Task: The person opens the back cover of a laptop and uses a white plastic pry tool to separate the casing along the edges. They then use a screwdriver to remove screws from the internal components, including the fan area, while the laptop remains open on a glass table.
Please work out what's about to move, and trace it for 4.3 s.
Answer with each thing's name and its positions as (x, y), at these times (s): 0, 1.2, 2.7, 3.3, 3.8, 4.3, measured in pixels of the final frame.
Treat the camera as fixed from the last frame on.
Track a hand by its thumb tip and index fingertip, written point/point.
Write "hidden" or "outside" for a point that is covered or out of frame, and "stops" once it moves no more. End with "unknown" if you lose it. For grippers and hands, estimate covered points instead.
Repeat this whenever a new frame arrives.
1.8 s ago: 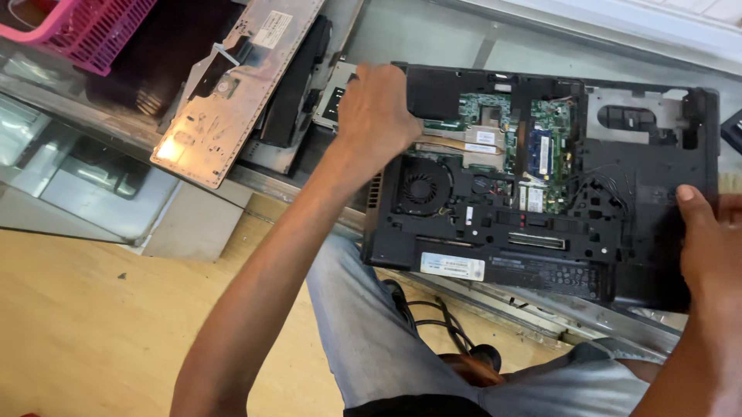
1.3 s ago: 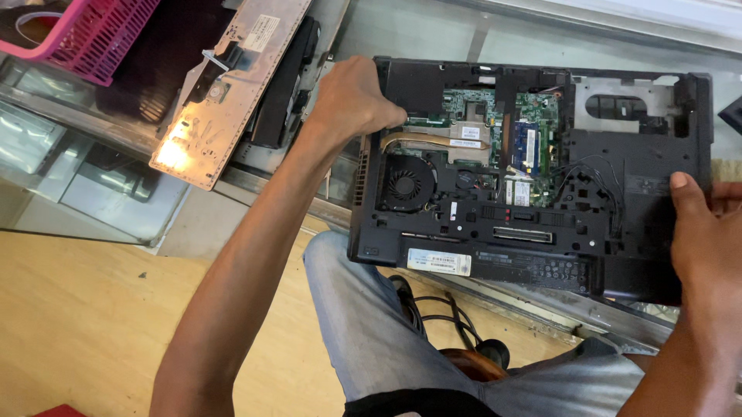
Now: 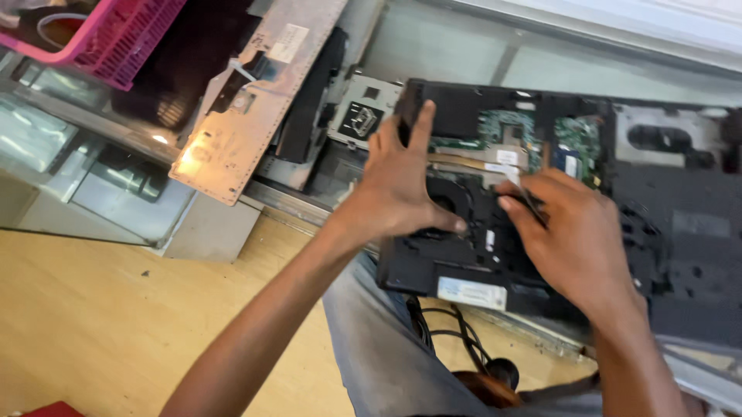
thin silver-white pry tool: (522, 192) (525, 205) (509, 199) (657, 324) (383, 288) hidden
left hand: (464, 228)/(428, 104) (433, 243)/(440, 200) (449, 241)/(471, 203) (668, 368)/(662, 367) (387, 312)/(380, 319) outside
right hand: (507, 211)/(502, 192) (513, 220)/(512, 195) (548, 205)/(530, 200) (673, 352)/(650, 329) outside outside

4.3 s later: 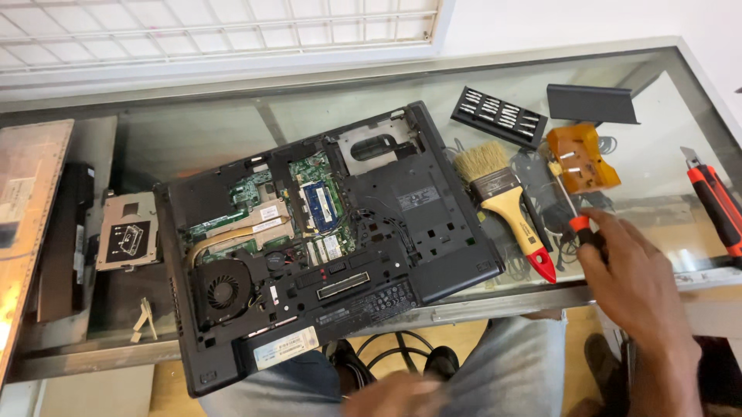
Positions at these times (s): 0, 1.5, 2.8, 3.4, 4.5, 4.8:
thin silver-white pry tool: hidden (621, 238) hidden outside (162, 276) hidden
orange and black screwdriver: (580, 222) (570, 209) (285, 231) (220, 263) (194, 269) (165, 277)
left hand: (434, 402)/(445, 386) (600, 261)/(581, 226) (279, 400)/(274, 375) (268, 384)/(260, 329) (195, 315)/(198, 282) (231, 286)/(223, 279)
right hand: (593, 254)/(589, 214) (577, 178)/(580, 151) (299, 179)/(308, 179) (212, 226)/(222, 220) (236, 266)/(157, 269) (189, 280)/(100, 241)

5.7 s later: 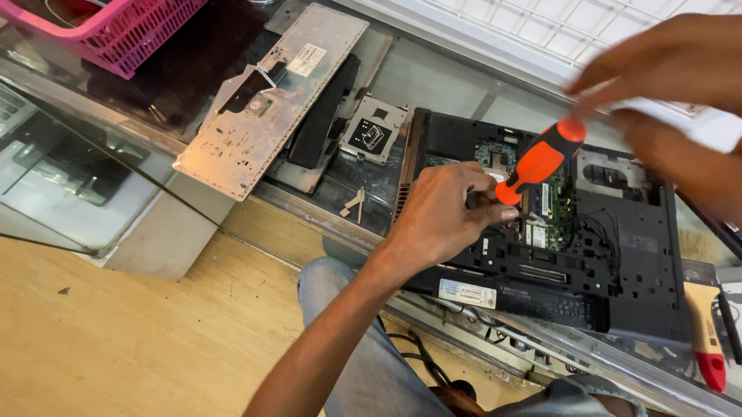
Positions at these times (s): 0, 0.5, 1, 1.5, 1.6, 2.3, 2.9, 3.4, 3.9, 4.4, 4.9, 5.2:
orange and black screwdriver: (516, 185) (527, 197) (519, 192) (521, 184) (521, 184) (511, 186) (518, 188) (512, 189) (506, 194) (521, 190) stops
left hand: (514, 222)/(497, 222) (513, 226)/(501, 226) (526, 224)/(509, 220) (523, 216)/(509, 213) (523, 217)/(510, 214) (426, 278)/(450, 238) (429, 276)/(446, 237) stops
right hand: (620, 128)/(570, 142) (550, 180)/(531, 137) (529, 199)/(503, 143) (536, 181)/(532, 140) (535, 186)/(536, 148) (536, 174)/(512, 173) (513, 182)/(527, 150) (522, 178)/(519, 177) (540, 195)/(502, 177) (521, 188)/(525, 147) (532, 179)/(519, 163) (539, 183)/(521, 136)

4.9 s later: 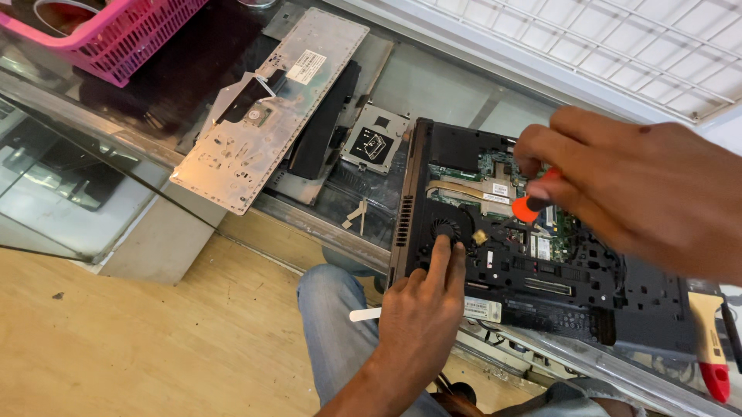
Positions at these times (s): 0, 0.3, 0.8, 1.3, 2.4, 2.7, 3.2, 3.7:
orange and black screwdriver: (526, 207) (531, 208) (519, 214) (536, 207) (532, 213) (539, 210) (622, 210) hidden
left hand: (437, 286)/(457, 251) (437, 287)/(456, 251) (435, 287)/(456, 251) (436, 288)/(458, 251) (439, 286)/(458, 251) (436, 287)/(459, 251) (464, 273)/(467, 249) (553, 307)/(544, 305)
right hand: (543, 198)/(528, 180) (550, 201)/(531, 151) (574, 210)/(522, 205) (542, 207)/(525, 165) (567, 221)/(532, 190) (576, 228)/(536, 187) (666, 215)/(657, 179) outside

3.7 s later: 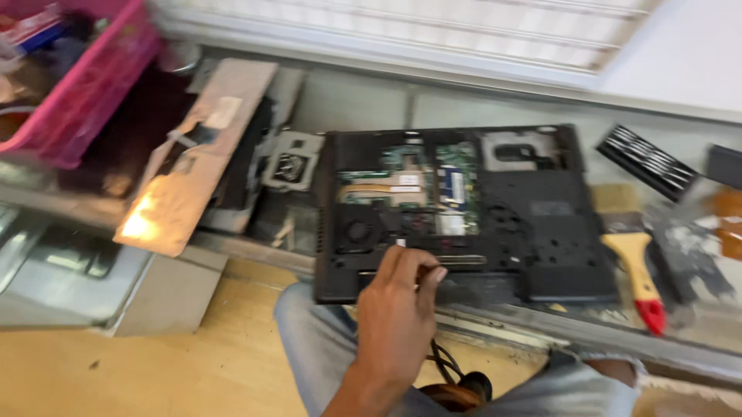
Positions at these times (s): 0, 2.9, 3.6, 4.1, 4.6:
thin silver-white pry tool: hidden hidden hidden (285, 219) (264, 230)
left hand: (441, 278)/(434, 278) (374, 256)/(357, 215) (371, 243)/(354, 212) (383, 250)/(366, 216) (365, 236)/(354, 219)

